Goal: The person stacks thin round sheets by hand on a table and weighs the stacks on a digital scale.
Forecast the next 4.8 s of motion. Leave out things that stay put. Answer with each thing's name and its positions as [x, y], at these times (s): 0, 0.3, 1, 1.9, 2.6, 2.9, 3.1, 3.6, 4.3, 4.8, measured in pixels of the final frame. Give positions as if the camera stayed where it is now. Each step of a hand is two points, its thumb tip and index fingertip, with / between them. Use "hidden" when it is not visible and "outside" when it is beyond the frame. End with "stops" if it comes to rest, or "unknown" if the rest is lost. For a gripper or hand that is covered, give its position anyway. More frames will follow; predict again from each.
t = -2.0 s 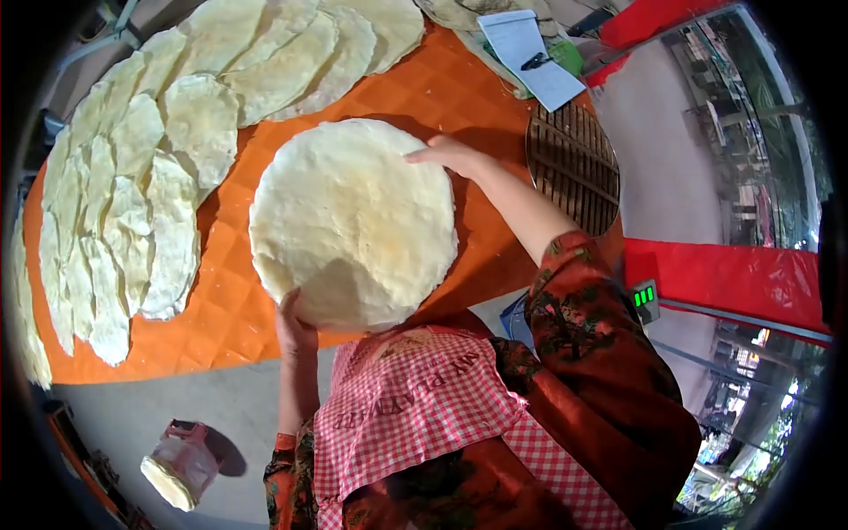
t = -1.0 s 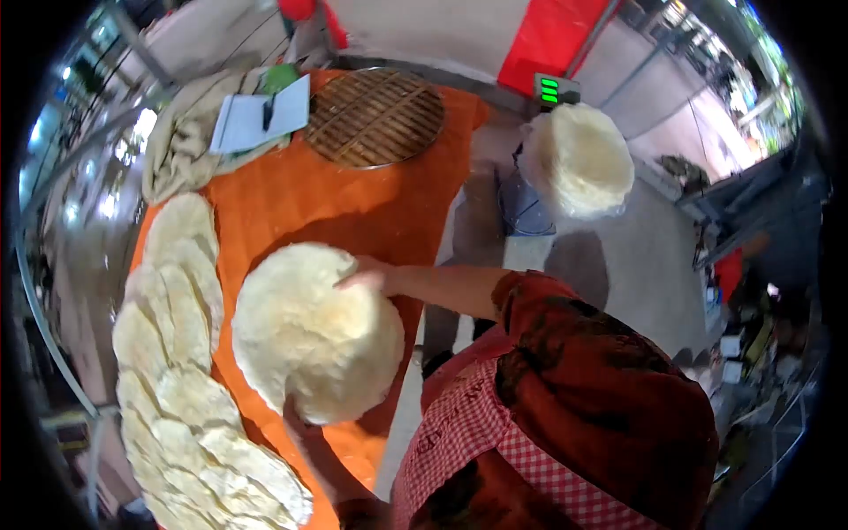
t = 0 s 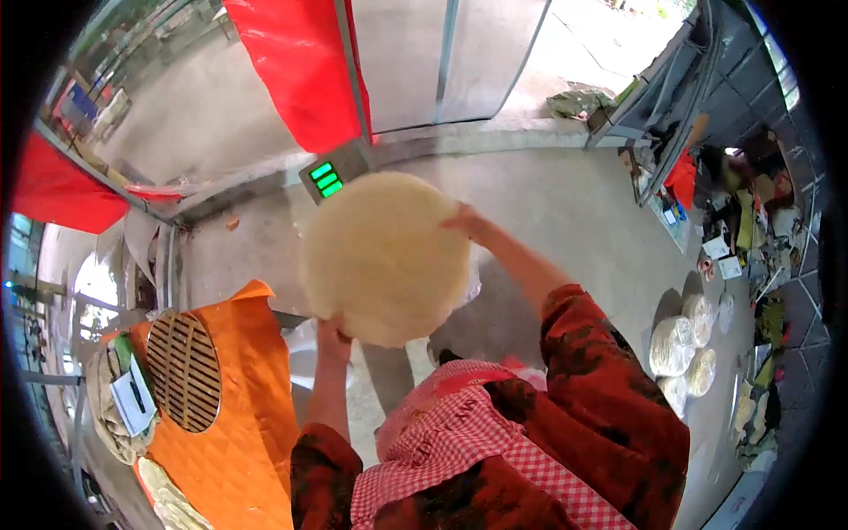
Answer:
stack of thin round sheets: [384, 258] [390, 256] [358, 261] stops
stack of thin round sheets: outside outside outside outside outside outside outside outside [188, 518] [178, 493]
left hand: [340, 317]/[334, 302] [354, 314]/[346, 309] [327, 411]/[319, 408] outside stops
right hand: [439, 231]/[434, 215] [448, 231]/[442, 222] [416, 241]/[422, 223] outside [164, 513]/[161, 505] [164, 508]/[162, 500] [163, 509]/[161, 501] [158, 524]/[159, 522] [165, 500]/[161, 494] [153, 480]/[151, 474]

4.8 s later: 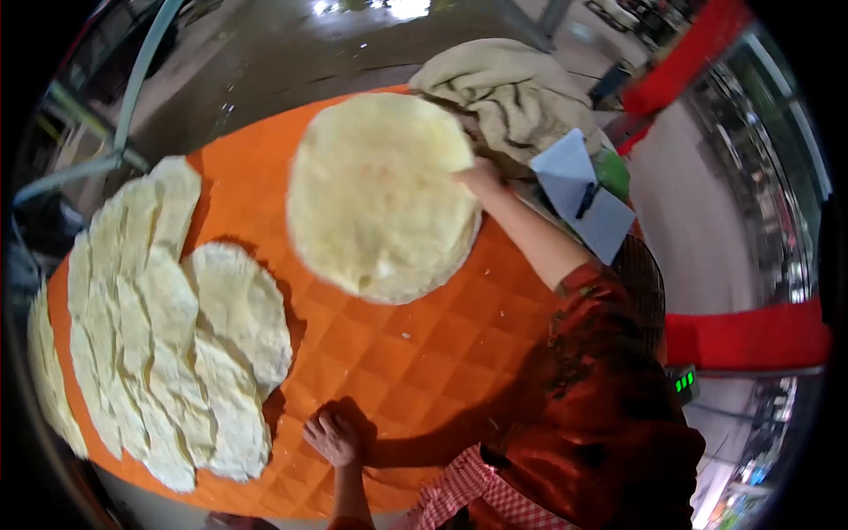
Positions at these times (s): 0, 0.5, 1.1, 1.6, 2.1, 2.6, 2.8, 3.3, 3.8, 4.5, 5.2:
stack of thin round sheets: [384, 196] [410, 219] [453, 397] [448, 384] stops
thin round pale sheet: [242, 307] [242, 307] [242, 307] [239, 360] [282, 439] hidden hidden hidden hidden hidden hidden
thin round pale sheet: [232, 408] [232, 408] [232, 406] [188, 405] [262, 464] hidden hidden hidden hidden hidden hidden
thin round pale sheet: [166, 444] [166, 444] [166, 444] [166, 444] [166, 444] [166, 444] [161, 448] [238, 469] [231, 480] [132, 366] [237, 490]
thin round pale sheet: [182, 397] [182, 397] [182, 397] [182, 397] [182, 397] [182, 397] [182, 397] [263, 496] outside stops
left hand: [334, 419]/[328, 417] [333, 424]/[326, 422] [264, 449]/[244, 435] [200, 460]/[201, 455] [281, 500]/[273, 493] [191, 455]/[184, 446] [186, 453]/[185, 452] outside/[263, 529] outside/[247, 524] [265, 522]/[268, 517] outside
right hand: [446, 174]/[448, 166] [476, 244]/[471, 230] [346, 428]/[355, 434] [263, 390]/[263, 373] [320, 457]/[319, 436] [506, 462]/[506, 460] [437, 490]/[439, 485] [329, 503]/[341, 500] outside/[244, 521] [70, 341]/[74, 331] outside

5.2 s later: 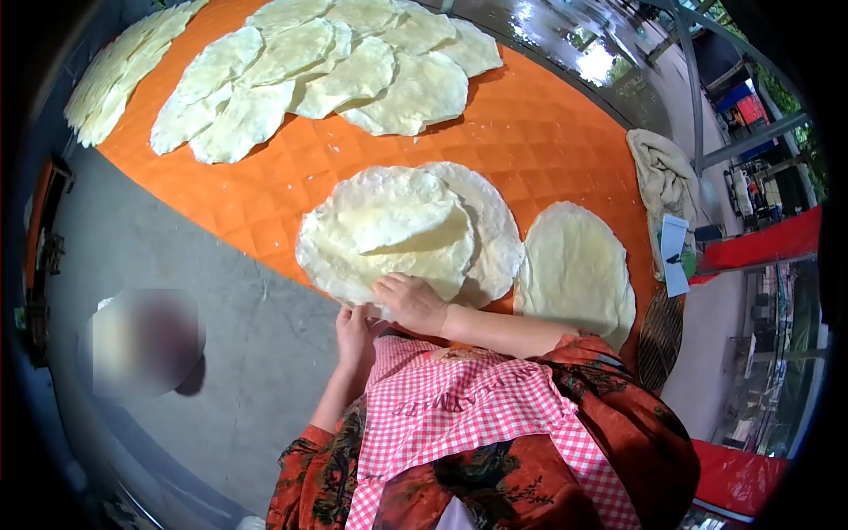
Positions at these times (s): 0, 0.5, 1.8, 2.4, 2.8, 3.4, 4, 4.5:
thin round pale sheet: [384, 236] [428, 148] [648, 143] [621, 300] [599, 297] [635, 249] [604, 299] [670, 288]
left hand: [361, 300]/[366, 300] [377, 314]/[382, 311] [506, 310]/[510, 307] [547, 324]/[536, 311] [552, 325]/[546, 314] [532, 309]/[523, 299] [549, 317]/[549, 314] [551, 342]/[550, 337]
right hand: [382, 301]/[382, 290] [479, 155]/[470, 145] [673, 165]/[660, 150] [609, 309]/[606, 307] [574, 332]/[574, 312] [636, 286]/[635, 286] [574, 332]/[575, 323] [650, 319]/[646, 310]

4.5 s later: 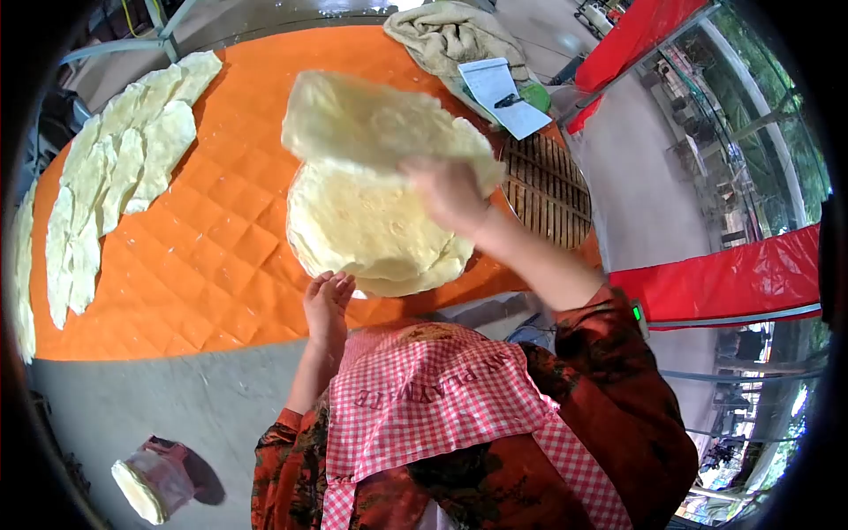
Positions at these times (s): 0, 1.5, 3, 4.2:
stack of thin round sheets: [382, 228] [383, 208] stops
left hand: [333, 280]/[334, 275] [301, 232]/[312, 227] [337, 251]/[323, 246] [332, 247]/[331, 237]
right hand: [415, 179]/[402, 173] [394, 237]/[398, 238] [442, 68]/[445, 65] [381, 244]/[377, 234]

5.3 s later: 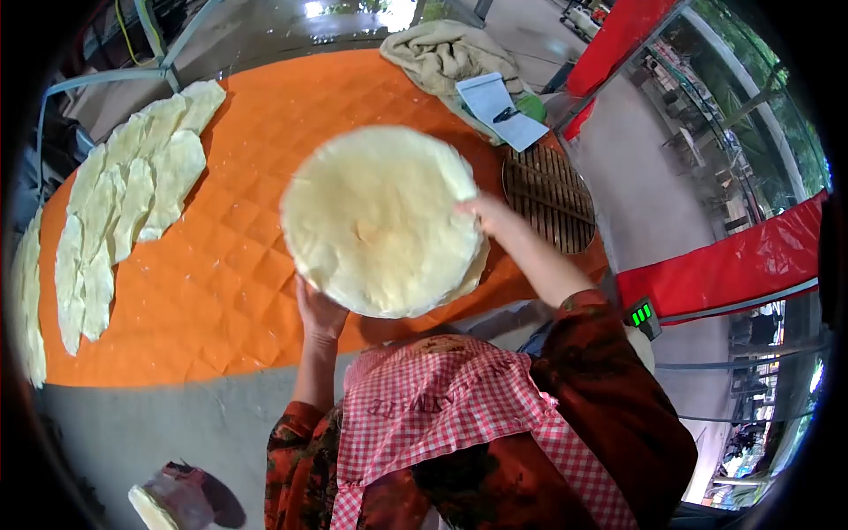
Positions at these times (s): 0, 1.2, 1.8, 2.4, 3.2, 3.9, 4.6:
stack of thin round sheets: [383, 221] [416, 239] [424, 247] [459, 261] [467, 266] [459, 258] [461, 245]
left hand: [306, 276]/[330, 258] [360, 298]/[363, 287] [357, 296]/[360, 285] [416, 321]/[418, 313] [402, 276]/[407, 272] [430, 301]/[423, 285] [433, 281]/[427, 269]
right hand: [453, 205]/[449, 196] [468, 208]/[459, 206] [481, 216]/[476, 191] [527, 274]/[528, 268] [531, 284]/[520, 266] [516, 279]/[517, 268] [478, 281]/[476, 271]

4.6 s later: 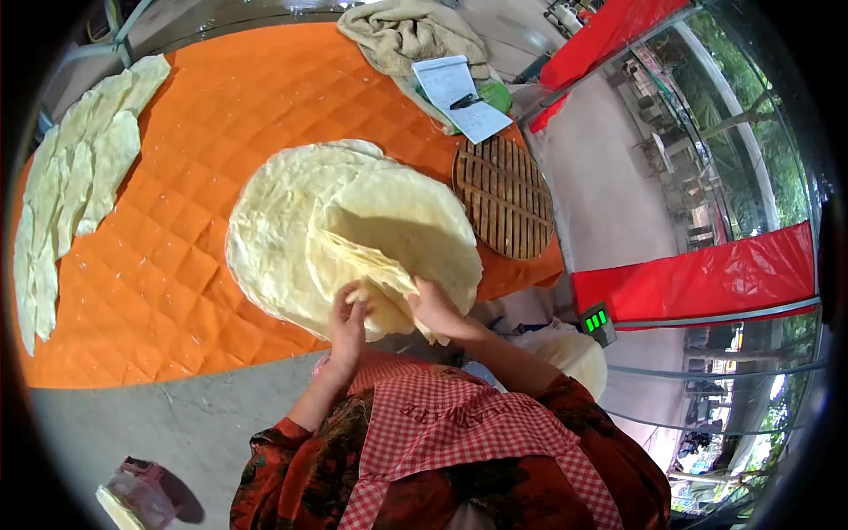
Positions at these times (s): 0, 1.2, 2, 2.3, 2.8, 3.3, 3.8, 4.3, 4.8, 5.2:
stack of thin round sheets: [395, 249] [401, 244] [422, 256] [554, 336] [582, 391] [580, 387] [574, 373] stops
stack of wrinkled round sheets: [281, 232] [281, 232] [281, 232] [281, 232] [281, 232] [281, 232] [281, 232] [281, 232] [334, 236] [335, 236]
left hand: [356, 295]/[351, 279] [344, 264]/[337, 255] [363, 273]/[369, 245] [545, 311]/[546, 298] [574, 366]/[574, 358] [566, 371]/[564, 364] [534, 374]/[531, 370] [405, 380]/[399, 374] [317, 352]/[318, 345] [333, 332]/[333, 315]
right hand: [410, 293]/[410, 280] [439, 336]/[449, 328] [486, 289]/[489, 270] [580, 380]/[581, 372] [593, 424]/[592, 418] [594, 419]/[594, 414] [591, 425]/[593, 428] [485, 345]/[488, 334] [360, 335]/[351, 310] [366, 330]/[357, 303]

